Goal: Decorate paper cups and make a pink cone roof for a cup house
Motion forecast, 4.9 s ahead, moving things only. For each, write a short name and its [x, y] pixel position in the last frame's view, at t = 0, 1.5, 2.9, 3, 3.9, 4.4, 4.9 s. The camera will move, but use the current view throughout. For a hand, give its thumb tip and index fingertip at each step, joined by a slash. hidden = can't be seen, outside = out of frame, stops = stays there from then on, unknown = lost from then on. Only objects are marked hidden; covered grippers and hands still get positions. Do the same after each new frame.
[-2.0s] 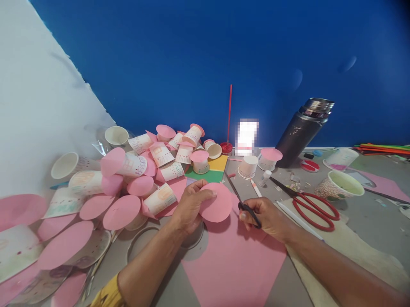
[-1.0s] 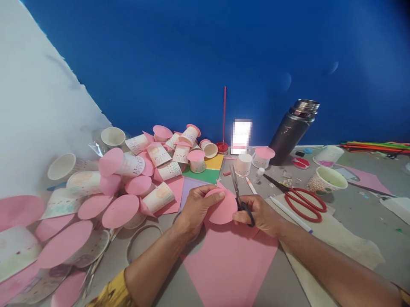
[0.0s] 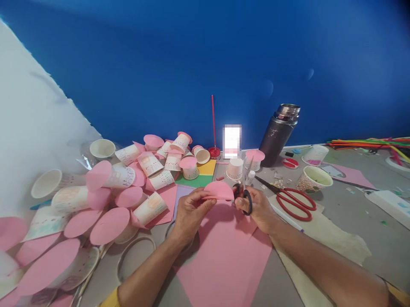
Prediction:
pink paper circle: [218, 192] [224, 205] stops
black-handled scissors: [243, 188] [238, 196] [239, 192] [237, 196] [235, 202] stops
left hand: [216, 199]/[216, 200] [222, 204]/[215, 216] [226, 213]/[219, 224] [224, 212]/[218, 223] [228, 214]/[215, 224] [227, 213]/[217, 225] [227, 212]/[219, 225]
right hand: [231, 202]/[233, 197] [222, 213]/[235, 209] [228, 211]/[229, 201] [228, 214]/[228, 203] [230, 218]/[226, 202] stops

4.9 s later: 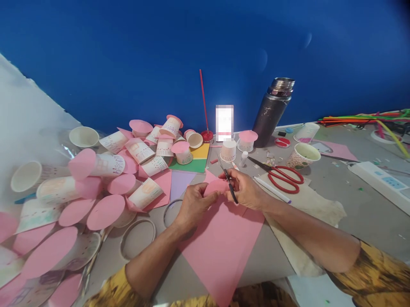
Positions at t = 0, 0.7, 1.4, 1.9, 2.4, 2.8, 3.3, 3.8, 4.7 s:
pink paper circle: [217, 188] [217, 180] [201, 170] [198, 170] [199, 170] [199, 169] [196, 170] [197, 170] [216, 182]
black-handled scissors: [229, 182] [235, 166] [232, 169] [219, 193] [219, 192] [220, 192] [220, 193] [220, 193] [241, 169]
left hand: [221, 192]/[213, 203] [214, 187]/[214, 192] [197, 172]/[195, 176] [192, 171]/[188, 177] [195, 173]/[189, 179] [195, 171]/[190, 177] [194, 171]/[191, 176] [194, 170]/[193, 172] [214, 183]/[212, 187]
right hand: [223, 195]/[220, 183] [224, 182]/[227, 171] [224, 175]/[227, 185] [214, 204]/[222, 211] [212, 204]/[230, 211] [211, 206]/[232, 210] [213, 206]/[231, 211] [213, 208]/[231, 211] [226, 181]/[228, 176]

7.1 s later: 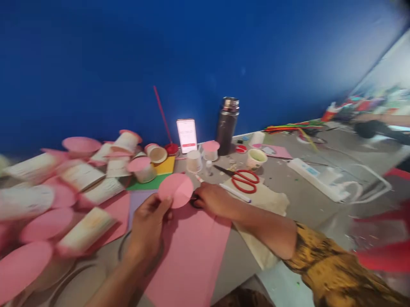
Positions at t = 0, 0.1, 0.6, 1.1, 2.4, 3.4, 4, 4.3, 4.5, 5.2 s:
pink paper circle: [176, 190] [174, 191] [165, 192] [175, 213] [180, 214] [181, 213] [181, 213] stops
black-handled scissors: [194, 200] [192, 204] [176, 214] [187, 218] stops
left hand: [172, 197]/[168, 203] [172, 194]/[168, 202] [175, 199]/[172, 197] [173, 201]/[171, 205] [179, 204]/[176, 211] [181, 204]/[178, 212] [181, 206]/[175, 214] [181, 207]/[174, 215] [181, 207]/[173, 215] [182, 207]/[177, 216]
right hand: [195, 203]/[197, 202] [195, 205]/[197, 205] [183, 204]/[185, 203] [186, 213]/[194, 213] [186, 205]/[192, 209] [187, 202]/[194, 207] stops

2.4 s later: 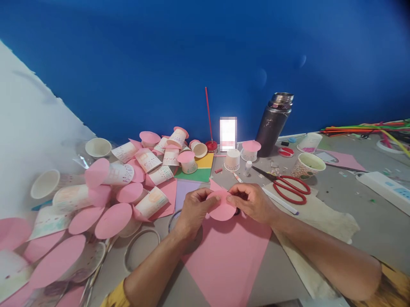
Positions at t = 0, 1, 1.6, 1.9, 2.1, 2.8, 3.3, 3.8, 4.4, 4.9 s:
pink paper circle: [222, 206] [223, 205] [223, 205] [223, 205] [223, 205] [225, 207] [220, 200] [226, 203] [229, 208] [228, 209]
small pink paper sliver: hidden hidden hidden hidden hidden hidden [239, 183] [253, 208] stops
left hand: [221, 197]/[217, 202] [223, 197]/[219, 203] [223, 199]/[217, 205] [223, 199]/[215, 205] [223, 199]/[215, 205] [224, 200]/[219, 207] [218, 194]/[214, 202] [220, 196]/[219, 202] [228, 201]/[225, 207] [229, 201]/[228, 205]
right hand: [227, 198]/[232, 203] [228, 196]/[235, 203] [228, 197]/[235, 204] [228, 198]/[235, 204] [228, 198]/[234, 204] [229, 197]/[236, 205] [236, 179]/[237, 187] [247, 186]/[250, 191] [237, 200]/[244, 209] [233, 199]/[238, 208]

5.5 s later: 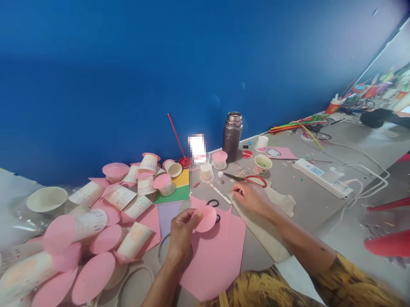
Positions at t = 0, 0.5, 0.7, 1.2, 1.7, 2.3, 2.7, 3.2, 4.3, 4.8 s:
white glue stick: [220, 177] [221, 177] [223, 176] [216, 209] [217, 214] [216, 213] [215, 211] [217, 212] [214, 218] [218, 214]
right hand: [238, 191]/[236, 195] [225, 181]/[225, 174] [220, 182]/[220, 179] [214, 213]/[212, 208] [214, 216]/[212, 212] [213, 215]/[211, 211] [212, 214]/[212, 212] [212, 216]/[214, 211] [212, 219]/[210, 216] [214, 216]/[214, 213]

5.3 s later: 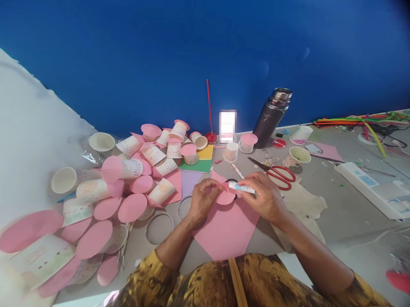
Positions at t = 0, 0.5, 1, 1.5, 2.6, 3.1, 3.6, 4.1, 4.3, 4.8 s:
pink paper circle: [225, 194] [227, 196] [229, 197] [230, 201] [228, 198] [229, 202] [229, 201] [227, 200] stops
white glue stick: [241, 188] [236, 191] [235, 190] [234, 189] [250, 181] [244, 191] [242, 191] [245, 189] [246, 190] [249, 196]
left hand: [220, 187]/[222, 191] [224, 190]/[225, 195] [225, 191]/[226, 195] [227, 195]/[227, 199] [225, 190]/[223, 196] [228, 192]/[225, 199] [227, 193]/[228, 197] [224, 194]/[223, 200] [226, 190]/[229, 185] [226, 190]/[233, 184]
right hand: [240, 187]/[237, 185] [234, 190]/[232, 189] [235, 188]/[233, 190] [237, 191]/[235, 196] [236, 188]/[237, 184] [231, 191]/[234, 195] [230, 191]/[233, 195] [233, 191]/[233, 191] [233, 187]/[234, 190] [236, 187]/[233, 189]

